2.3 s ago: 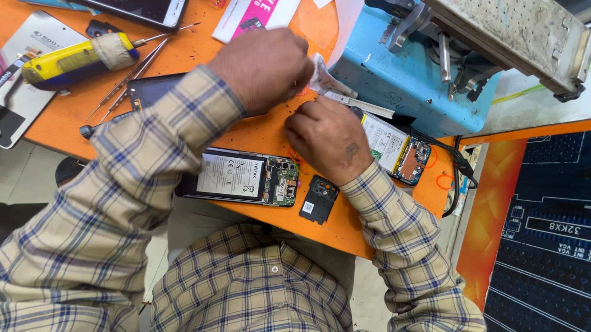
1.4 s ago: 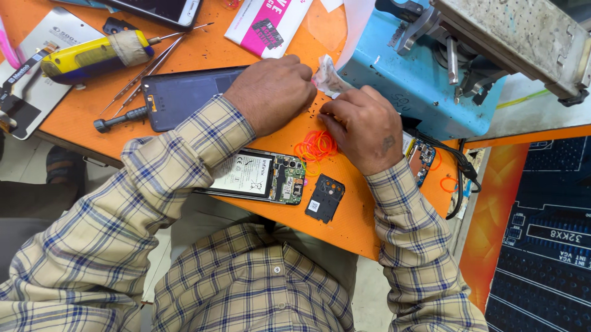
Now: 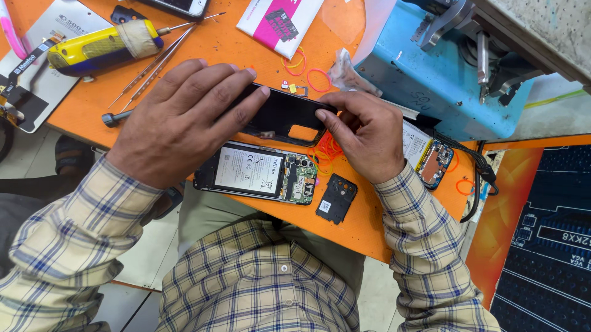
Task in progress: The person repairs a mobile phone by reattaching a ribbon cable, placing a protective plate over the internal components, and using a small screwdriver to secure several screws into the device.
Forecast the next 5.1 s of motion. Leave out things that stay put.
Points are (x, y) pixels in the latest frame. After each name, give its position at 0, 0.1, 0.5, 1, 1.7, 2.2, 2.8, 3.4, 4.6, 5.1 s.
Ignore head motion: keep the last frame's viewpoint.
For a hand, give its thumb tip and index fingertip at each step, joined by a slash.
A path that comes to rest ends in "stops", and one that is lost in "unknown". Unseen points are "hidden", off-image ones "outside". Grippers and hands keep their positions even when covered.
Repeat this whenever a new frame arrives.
dark phone back cover: (263, 113) (266, 113) (263, 111) (272, 117) (281, 119) (281, 119) (289, 120) (285, 120) (280, 122) (279, 122)
left hand: (229, 117)/(262, 85) (225, 125)/(257, 89) (267, 158)/(284, 136) (274, 168)/(279, 156) (276, 171)/(281, 158) (275, 175)/(277, 165) (274, 177)/(281, 161) (267, 178)/(282, 161) (258, 188)/(279, 164) (252, 186)/(279, 163)
right hand: (321, 114)/(325, 101) (321, 115)/(326, 103) (320, 123)/(321, 109) (317, 129)/(319, 116) (317, 130)/(320, 117) (317, 128)/(320, 117) (317, 128)/(322, 117) (318, 127)/(322, 115) (315, 128)/(318, 115) (314, 129)/(317, 116)

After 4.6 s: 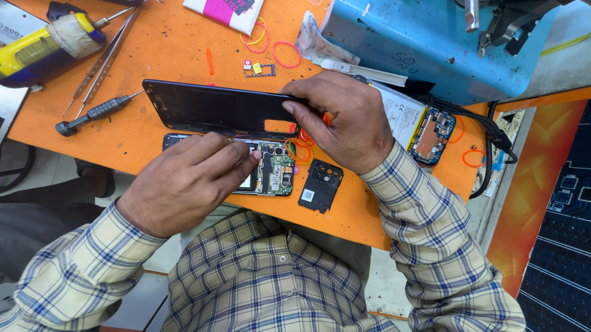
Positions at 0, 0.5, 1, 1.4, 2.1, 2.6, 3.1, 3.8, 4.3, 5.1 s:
dark phone back cover: (223, 109) (223, 109) (224, 107) (226, 105) (227, 107) (226, 147) (231, 147) (233, 142) (232, 151) (238, 113)
left hand: (233, 180)/(253, 152) (228, 178)/(254, 151) (232, 177)/(253, 149) (226, 171)/(252, 154) (196, 107)/(197, 69) (190, 167)/(196, 136) (191, 162)/(193, 134) (192, 156)/(203, 128) (189, 177)/(199, 144) (187, 108)/(203, 83)
right hand: (287, 107)/(288, 92) (287, 108)/(287, 93) (289, 106)/(290, 92) (289, 106)/(291, 91) (288, 104)/(288, 83) (288, 167)/(278, 143) (307, 162)/(296, 136) (313, 148)/(301, 126) (310, 164)/(300, 132) (337, 105)/(335, 84)

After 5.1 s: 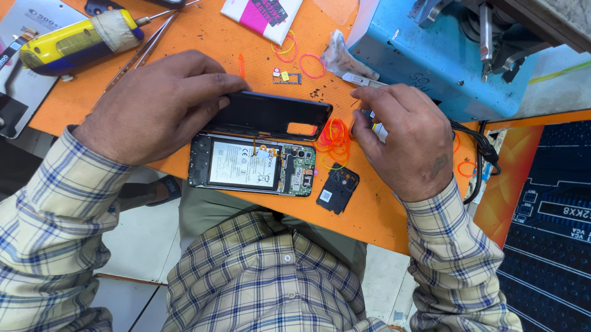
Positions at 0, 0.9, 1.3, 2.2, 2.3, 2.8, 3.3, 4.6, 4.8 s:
small black protective plate: (338, 190) (352, 199) (337, 195) (295, 176) (297, 177) (297, 177) (295, 175) (289, 174) (289, 174)
left hand: (219, 107)/(237, 85) (228, 105)/(242, 68) (292, 217)/(309, 171) (280, 212)/(297, 149) (282, 210)/(299, 150) (284, 210)/(298, 151) (279, 192)/(278, 153) (268, 192)/(273, 166) (269, 216)/(279, 193)
right hand: (359, 114)/(361, 95) (354, 203)/(368, 185) (346, 195)/(352, 171) (326, 189)/(332, 170) (321, 192)/(327, 173) (305, 199)/(313, 172) (305, 198)/(310, 173) (307, 199)/(285, 164) (308, 197)/(286, 166)

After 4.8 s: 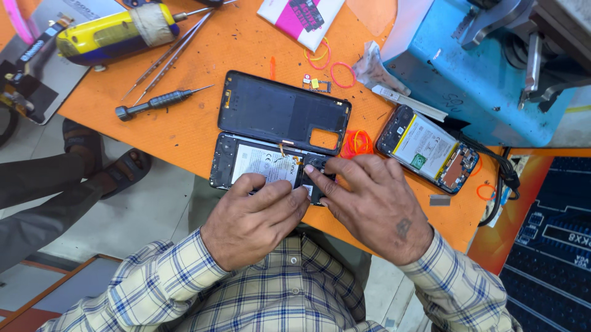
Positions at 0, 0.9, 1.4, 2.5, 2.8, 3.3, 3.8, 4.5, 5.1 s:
small black protective plate: (316, 180) (332, 169) stops
small grey precision screwdriver: (162, 101) (144, 103) (166, 45) (349, 92) (315, 168) (311, 172) (310, 172) hidden hidden
left hand: (290, 220)/(302, 197) (136, 117)/(128, 105) (205, 65)/(162, 23) (355, 114)/(350, 70) (331, 168)/(326, 151) (326, 170)/(320, 154) (325, 171)/(321, 154) (344, 166)/(353, 143) (340, 164)/(359, 136)
right hand: (331, 204)/(312, 171) (323, 207)/(316, 172) (320, 213)/(314, 178) (320, 217)/(315, 180) (315, 228)/(317, 200) (312, 223)/(312, 191) (313, 222)/(312, 189) (316, 226)/(306, 193) (318, 220)/(312, 184)

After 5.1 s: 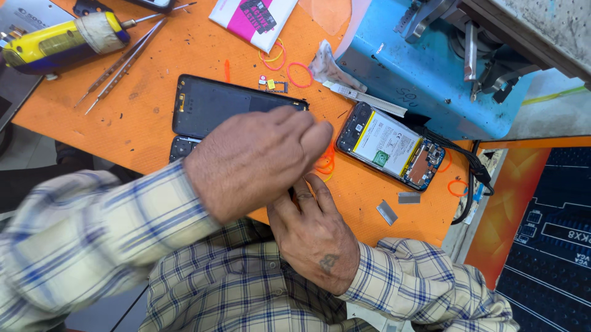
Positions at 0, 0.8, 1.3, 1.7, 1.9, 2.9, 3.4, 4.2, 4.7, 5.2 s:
small grey precision screwdriver: hidden hidden (272, 122) (209, 153) (191, 161) (174, 163) (193, 152) hidden hidden (310, 98)
bunch of orange rubber bands: (326, 160) (326, 160) (326, 160) (312, 149) (312, 148) hidden hidden hidden hidden hidden
left hand: (295, 172)/(309, 144) (296, 178)/(314, 147) (289, 141)/(283, 99) (234, 158)/(191, 118) (218, 164)/(168, 123) (199, 167)/(149, 128) (215, 161)/(165, 118) (325, 97)/(336, 52) (322, 103)/(338, 58) (321, 113)/(322, 65)
right hand: (283, 229)/(276, 193) (282, 228)/(275, 196) (283, 222)/(273, 185) (320, 165)/(326, 146) (326, 157)/(329, 146) unknown

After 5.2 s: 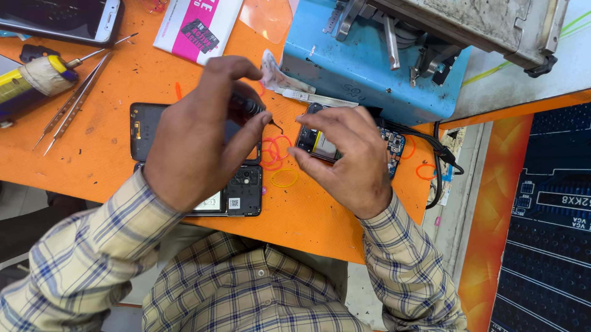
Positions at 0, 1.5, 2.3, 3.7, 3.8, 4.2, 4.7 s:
small grey precision screwdriver: (249, 108) (170, 209) (176, 228) (178, 231) (178, 231) (172, 228) (175, 227)
left hand: (265, 120)/(252, 76) (193, 212)/(154, 192) (192, 231)/(157, 219) (197, 235)/(157, 227) (197, 234)/(157, 227) (193, 231)/(155, 220) (196, 227)/(159, 217)
right hand: (297, 151)/(304, 121) (276, 187)/(273, 180) (259, 229)/(261, 226) (266, 236)/(267, 229) (264, 239)/(264, 229) (258, 238)/(259, 231) (260, 235)/(264, 231)

